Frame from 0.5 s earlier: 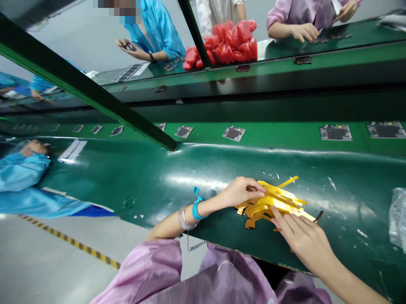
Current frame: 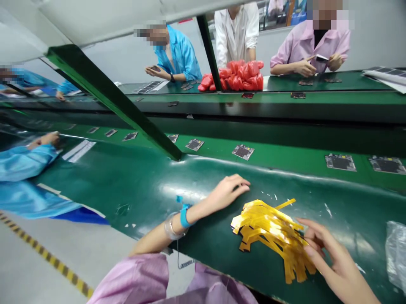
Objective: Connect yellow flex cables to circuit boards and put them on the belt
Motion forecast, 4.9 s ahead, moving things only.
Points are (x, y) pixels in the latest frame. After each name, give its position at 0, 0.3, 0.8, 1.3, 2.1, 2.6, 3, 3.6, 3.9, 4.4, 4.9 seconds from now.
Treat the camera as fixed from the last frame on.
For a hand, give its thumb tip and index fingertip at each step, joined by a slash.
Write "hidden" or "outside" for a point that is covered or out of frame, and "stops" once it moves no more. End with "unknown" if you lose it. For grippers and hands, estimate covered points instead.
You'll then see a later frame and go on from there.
small circuit board: (195, 144) (201, 145) (202, 144) (254, 221) (250, 222) (247, 232) (246, 234) (246, 234) (246, 232) (248, 194) (260, 191)
yellow flex cable: (303, 232) (310, 229) (309, 219) (283, 238) (292, 238) (268, 246) (267, 249) (266, 249) (264, 247) (272, 191) (285, 191)
left hand: (247, 188)/(249, 186) (198, 150)/(205, 139) (202, 149)/(204, 141) (254, 231)/(237, 228) (264, 235)/(263, 230) (267, 256)/(263, 254) (268, 259)/(260, 257) (268, 261)/(259, 257) (269, 263)/(261, 257) (260, 189)/(256, 197) (270, 187)/(271, 192)
right hand: (306, 243)/(297, 225) (315, 232)/(304, 220) (318, 221)/(311, 221) (271, 240)/(270, 243) (282, 255)/(287, 236) (275, 250)/(285, 282) (272, 255)/(281, 283) (271, 255)/(282, 286) (269, 255)/(277, 281) (313, 232)/(306, 224) (311, 231)/(307, 226)

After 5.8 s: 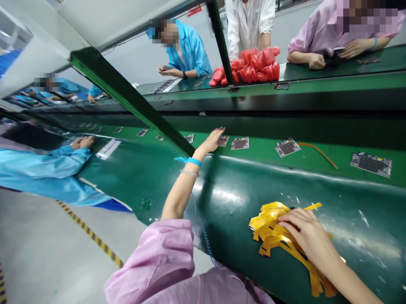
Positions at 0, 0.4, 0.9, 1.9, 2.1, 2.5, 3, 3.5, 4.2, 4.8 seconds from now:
small circuit board: (223, 141) (223, 140) (286, 230) (279, 234) (280, 240) (280, 244) (279, 243) (281, 242) (274, 186) (264, 144)
yellow flex cable: (276, 223) (301, 217) (315, 241) (312, 247) (307, 251) (304, 257) (302, 255) (302, 254) (314, 201) (288, 140)
left hand: (217, 144)/(224, 131) (223, 140)/(225, 135) (286, 234)/(271, 231) (302, 240)/(298, 231) (302, 254)/(297, 245) (297, 257)/(295, 248) (301, 260)/(292, 248) (295, 248)/(295, 241) (281, 184)/(286, 174) (217, 140)/(220, 131)
right hand: (280, 220)/(279, 226) (307, 221)/(305, 225) (302, 237)/(302, 238) (318, 251)/(315, 263) (309, 251)/(311, 272) (305, 261)/(310, 286) (301, 258)/(304, 282) (304, 256)/(308, 283) (331, 245)/(332, 224) (331, 264)/(324, 253)

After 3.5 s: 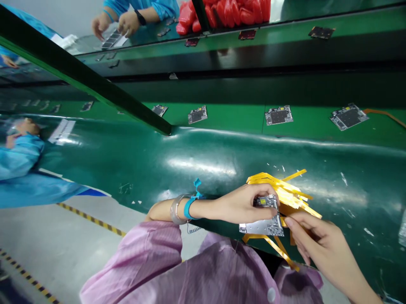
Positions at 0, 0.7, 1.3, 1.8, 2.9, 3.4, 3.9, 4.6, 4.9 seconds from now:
small circuit board: (263, 215) (258, 157) (248, 108) stops
small circuit board: (159, 110) (159, 110) (159, 110) (172, 116) (256, 198) (268, 210) (264, 210) (266, 218) (266, 218)
yellow flex cable: (285, 222) (302, 169) (371, 110) stops
yellow flex cable: hidden hidden hidden (254, 234) (296, 214) (297, 222) (303, 209) (292, 214) (293, 215)
left hand: (279, 215)/(279, 209) (268, 154)/(273, 143) (195, 110)/(198, 98) (181, 116)/(176, 103) (267, 192)/(259, 191) (281, 216)/(272, 215) (284, 205)/(279, 194) (289, 224)/(280, 214) (290, 222)/(276, 214)
right hand: (286, 220)/(288, 239) (312, 206)/(314, 187) (309, 220)/(304, 211) (259, 234)/(256, 234) (287, 220)/(285, 219) (288, 217)/(285, 217) (313, 223)/(297, 215) (290, 214)/(296, 234) (292, 212)/(298, 231)

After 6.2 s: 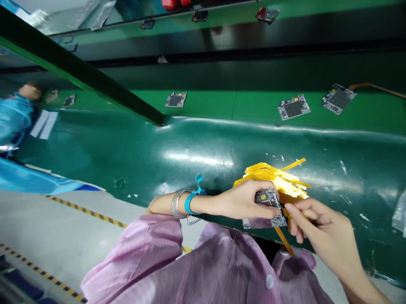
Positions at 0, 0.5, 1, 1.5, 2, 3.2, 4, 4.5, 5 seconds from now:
small circuit board: (266, 210) (265, 210) (263, 206) (256, 92) (303, 81) stops
yellow flex cable: (287, 211) (285, 212) (292, 208) (299, 98) outside stops
yellow flex cable: hidden hidden hidden (256, 213) (257, 212) (256, 205) hidden hidden (292, 188)
left hand: (283, 214)/(275, 208) (284, 214)/(280, 207) (286, 206)/(279, 204) (265, 94)/(266, 85) (196, 97)/(199, 89) (182, 97)/(185, 96) (180, 93)/(174, 88) unknown
right hand: (286, 206)/(293, 224) (284, 206)/(290, 223) (303, 200)/(288, 204) (267, 218)/(260, 217) (265, 222)/(259, 215) (268, 207)/(261, 206) unknown

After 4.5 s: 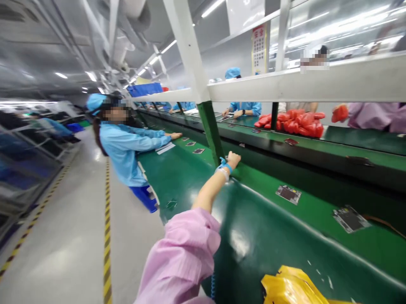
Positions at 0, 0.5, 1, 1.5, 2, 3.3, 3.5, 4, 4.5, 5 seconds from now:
small circuit board: hidden (316, 294) outside outside outside outside outside (309, 251) (299, 196) (299, 196)
yellow flex cable: hidden outside outside outside outside outside outside (345, 274) (316, 199) (316, 199)

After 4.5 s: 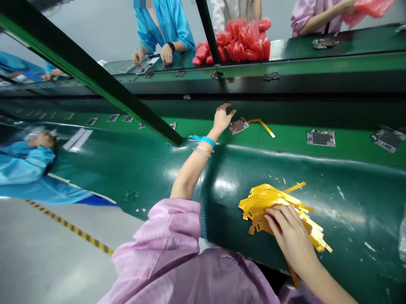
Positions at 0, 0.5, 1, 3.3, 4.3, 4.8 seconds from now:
small circuit board: (141, 126) (141, 126) (141, 126) (141, 126) (177, 119) (252, 185)
yellow flex cable: hidden (260, 209) (288, 199) hidden hidden (303, 212)
left hand: (235, 113)/(233, 108) (231, 122)/(233, 121) (226, 126)/(233, 122) (223, 126)/(230, 128) (197, 116)/(193, 112) (257, 177)/(251, 175)
right hand: (270, 217)/(264, 214) (259, 206)/(258, 213) (289, 202)/(288, 202) unknown

